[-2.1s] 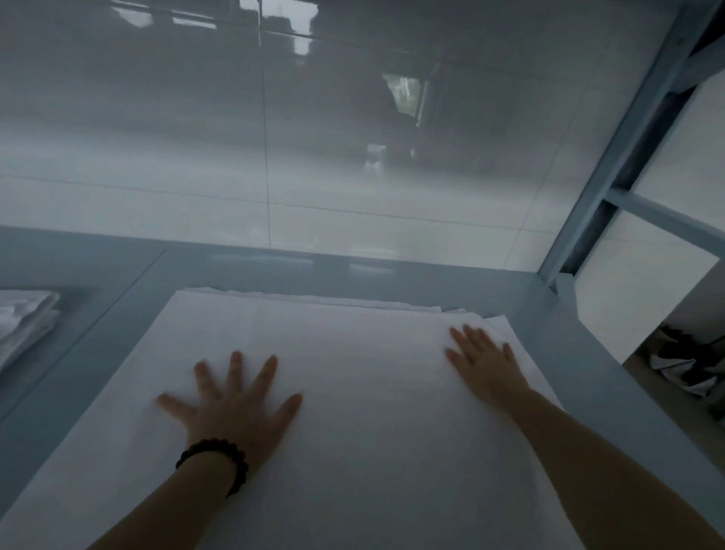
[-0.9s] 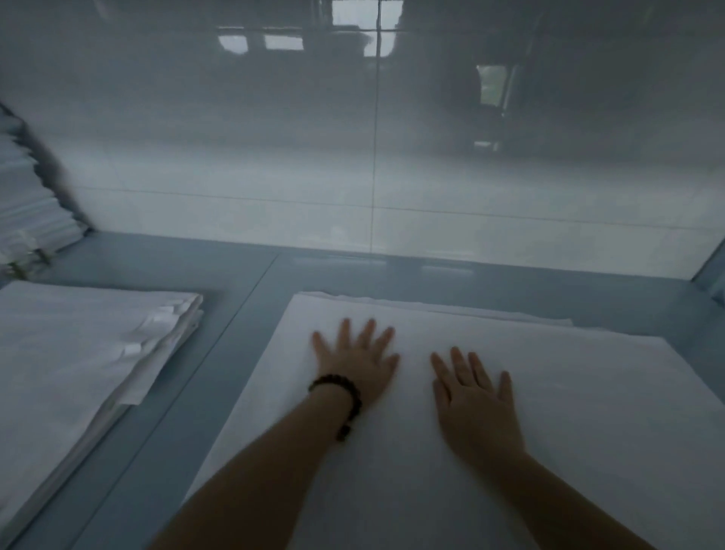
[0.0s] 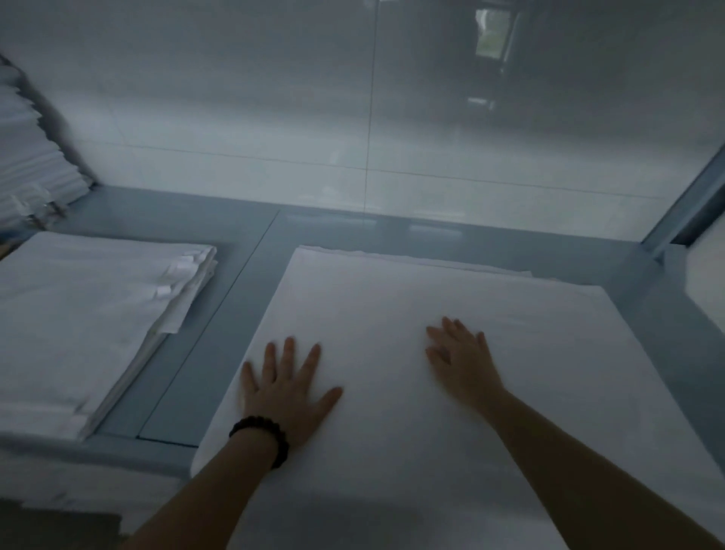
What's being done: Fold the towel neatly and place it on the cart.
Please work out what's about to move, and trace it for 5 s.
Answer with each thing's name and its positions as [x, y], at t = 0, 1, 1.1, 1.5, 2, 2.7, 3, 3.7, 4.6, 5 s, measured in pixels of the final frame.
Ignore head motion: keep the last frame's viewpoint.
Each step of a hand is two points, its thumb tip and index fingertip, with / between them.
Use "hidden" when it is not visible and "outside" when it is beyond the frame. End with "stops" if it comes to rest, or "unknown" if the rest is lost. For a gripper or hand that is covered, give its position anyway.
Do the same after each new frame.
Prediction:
white towel: [447, 437] [448, 439] [444, 424] [436, 369] [432, 355] [445, 370] [448, 374] [442, 334] [451, 340] [452, 340]
left hand: [337, 384]/[315, 339] [382, 394]/[353, 349] [383, 379]/[356, 337] [388, 327]/[363, 295] [383, 311]/[365, 289] [345, 399]/[322, 359] [386, 437]/[363, 382] [386, 339]/[375, 309] [356, 408]/[328, 365] [383, 439]/[360, 388]
right hand: [430, 346]/[428, 320] [497, 403]/[520, 368] [494, 387]/[516, 354] [483, 335]/[499, 310] [437, 368]/[450, 335] [550, 428]/[562, 392] [497, 450]/[509, 404] [477, 349]/[486, 324] [530, 430]/[550, 393] [514, 459]/[516, 415]

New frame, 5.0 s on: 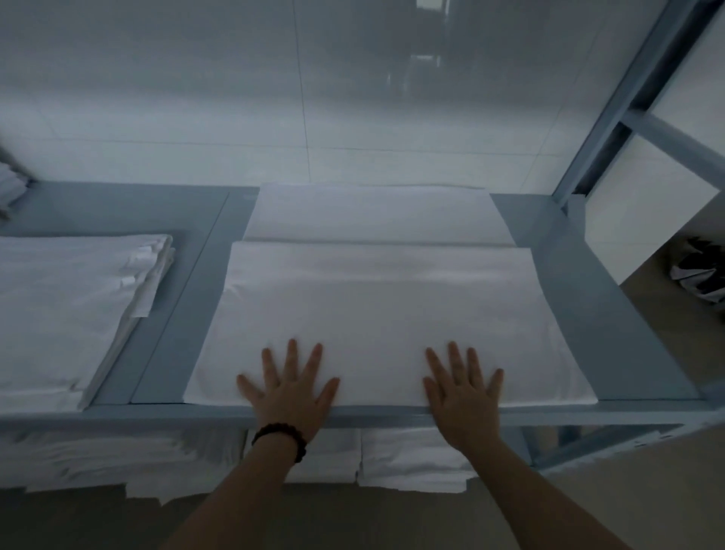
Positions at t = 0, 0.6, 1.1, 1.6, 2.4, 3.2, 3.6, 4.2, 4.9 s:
white towel: [383, 295] [380, 296] [381, 297] [382, 312] [398, 375] outside [433, 389] [393, 312] [382, 321]
left hand: [332, 376]/[312, 341] [324, 372]/[297, 330] [336, 395]/[308, 345] [279, 425]/[306, 375] [226, 529]/[235, 514] outside/[22, 543] [170, 278]/[187, 277] [282, 229]/[269, 237] [344, 270]/[348, 256]
right hand: [431, 376]/[436, 345] [455, 372]/[464, 339] [439, 396]/[455, 349] [500, 418]/[462, 379] [597, 508]/[592, 497] outside [671, 286]/[664, 282] [495, 225]/[500, 230] [411, 272]/[407, 261]

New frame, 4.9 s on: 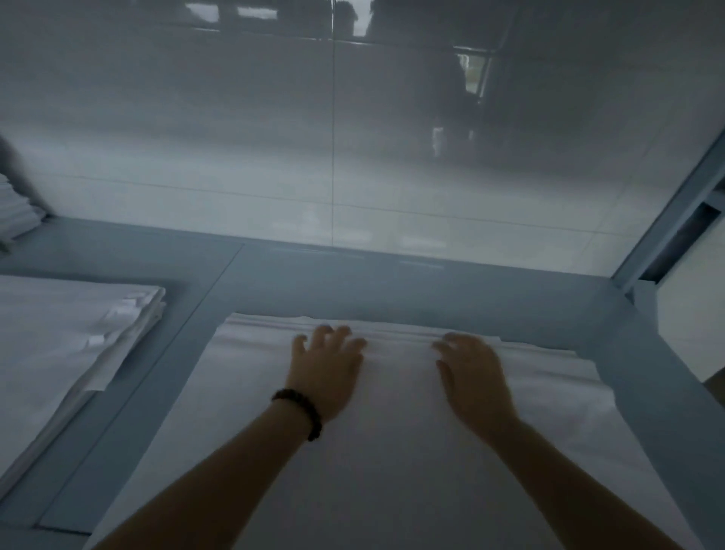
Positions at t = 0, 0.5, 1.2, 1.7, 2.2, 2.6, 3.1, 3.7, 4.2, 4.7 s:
white towel: [402, 431] [400, 439] [413, 457] [408, 392] [413, 397] [416, 400] [409, 407] [413, 412] [409, 418] [409, 423]
left hand: [358, 354]/[365, 335] [361, 367]/[341, 332] [354, 531]/[327, 458] [361, 433]/[339, 386] [366, 460]/[345, 410] [285, 442]/[254, 395] [463, 492]/[438, 440] [476, 502]/[435, 438] [513, 528]/[463, 486] [523, 536]/[471, 490]
right hand: [444, 365]/[440, 349] [464, 374]/[468, 347] [468, 537]/[479, 477] [451, 439]/[463, 401] [448, 463]/[457, 416] [547, 474]/[551, 426] [506, 518]/[532, 476] [562, 417]/[555, 382] [540, 382]/[539, 354] [511, 379]/[510, 351]

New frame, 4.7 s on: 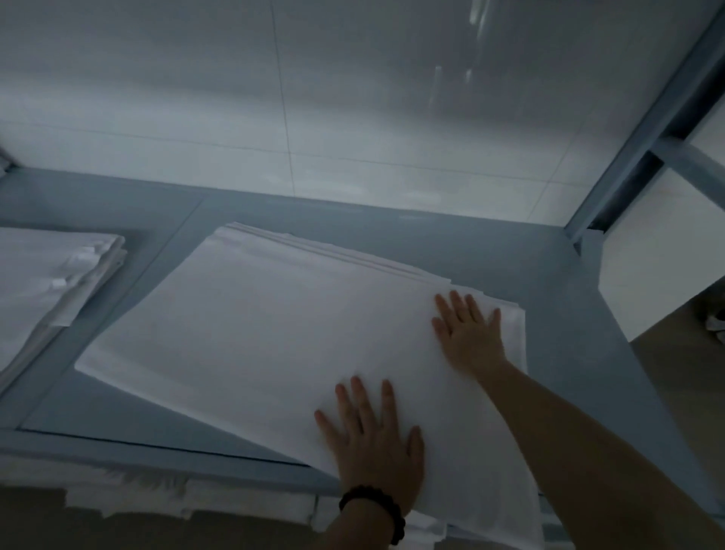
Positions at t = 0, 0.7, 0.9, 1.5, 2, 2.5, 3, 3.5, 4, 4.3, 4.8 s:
white towel: [342, 354] [339, 349] [338, 346] [329, 347] [324, 366] [335, 362] [338, 363] [338, 361] [337, 342] [339, 341] [346, 354]
left hand: [417, 437]/[388, 406] [210, 361]/[198, 326] [217, 370]/[196, 336] [244, 396]/[255, 358] [268, 398]/[282, 358] [298, 350]/[307, 318] [258, 299]/[252, 270] [221, 290]/[211, 268] [269, 325]/[263, 291] [276, 377]/[258, 336] [265, 348]/[265, 314]
right hand: [439, 318]/[444, 294] [334, 362]/[347, 330] [342, 352]/[354, 323] [280, 369]/[298, 337] [298, 392]/[311, 354] [321, 364]/[331, 337] [317, 357]/[337, 325] [317, 357]/[337, 325] [307, 324]/[333, 302] [307, 346]/[320, 313] [332, 378]/[353, 342]

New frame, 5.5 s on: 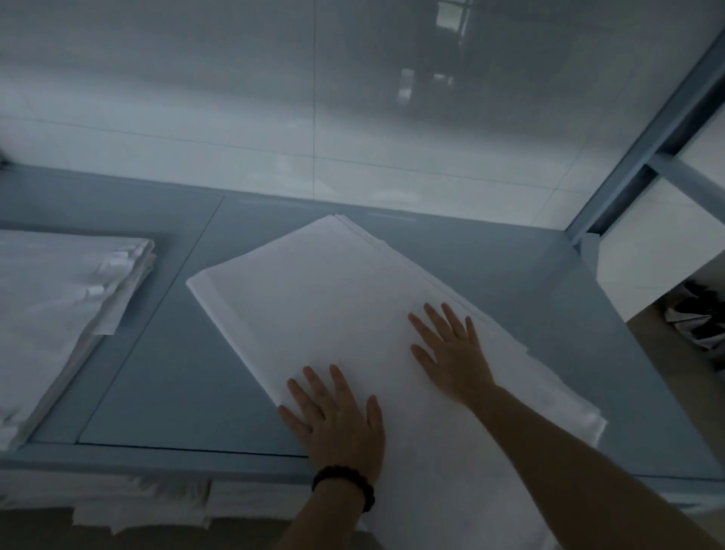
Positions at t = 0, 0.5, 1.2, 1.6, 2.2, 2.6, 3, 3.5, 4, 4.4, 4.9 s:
white towel: [391, 374] [381, 368] [363, 396] [357, 413] [365, 410] [363, 421] [370, 468] [429, 535] outside [429, 421] [388, 419]
left hand: [368, 395]/[325, 364] [350, 385]/[319, 343] [311, 392]/[313, 342] [249, 454]/[264, 387] [239, 457]/[281, 433] [238, 489]/[266, 443] [222, 535]/[238, 486] outside/[148, 522] outside [275, 357]/[256, 403] [272, 350]/[267, 352]
right hand: [414, 344]/[412, 312] [405, 348]/[413, 314] [415, 409]/[422, 369] [481, 453]/[471, 407] [506, 493]/[460, 441] [498, 471]/[447, 460] outside/[478, 501] [624, 549]/[662, 498] [671, 508]/outside [557, 378]/[566, 368] [487, 374]/[494, 367]

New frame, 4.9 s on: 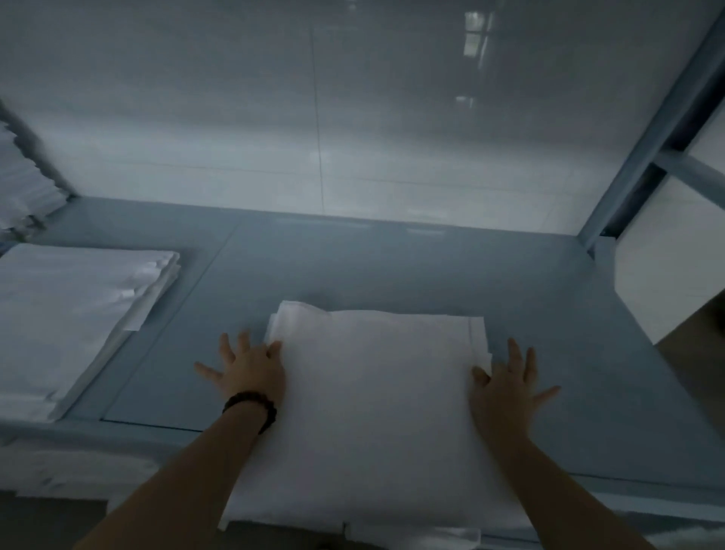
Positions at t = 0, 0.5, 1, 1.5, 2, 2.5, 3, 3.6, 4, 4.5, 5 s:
white towel: [377, 414] [379, 413] [375, 411] [366, 379] [370, 370] [371, 364] [369, 362] [356, 334] [349, 333] [353, 329] [356, 335]
left hand: [269, 344]/[268, 348] [368, 377]/[364, 344] [347, 343]/[321, 314] [339, 349]/[335, 321] [351, 389]/[338, 353] [340, 403]/[319, 364] [343, 399]/[322, 361] [304, 376]/[291, 342] [305, 375]/[293, 342] [333, 396]/[309, 362] [329, 355]/[337, 330]
right hand: [478, 372]/[488, 366] [373, 376]/[368, 350] [391, 348]/[404, 321] [380, 348]/[386, 321] [361, 384]/[368, 350] [349, 408]/[357, 371] [415, 397]/[421, 359] [314, 377]/[316, 352] [423, 346]/[430, 325] [401, 340]/[406, 315] [352, 376]/[373, 351]

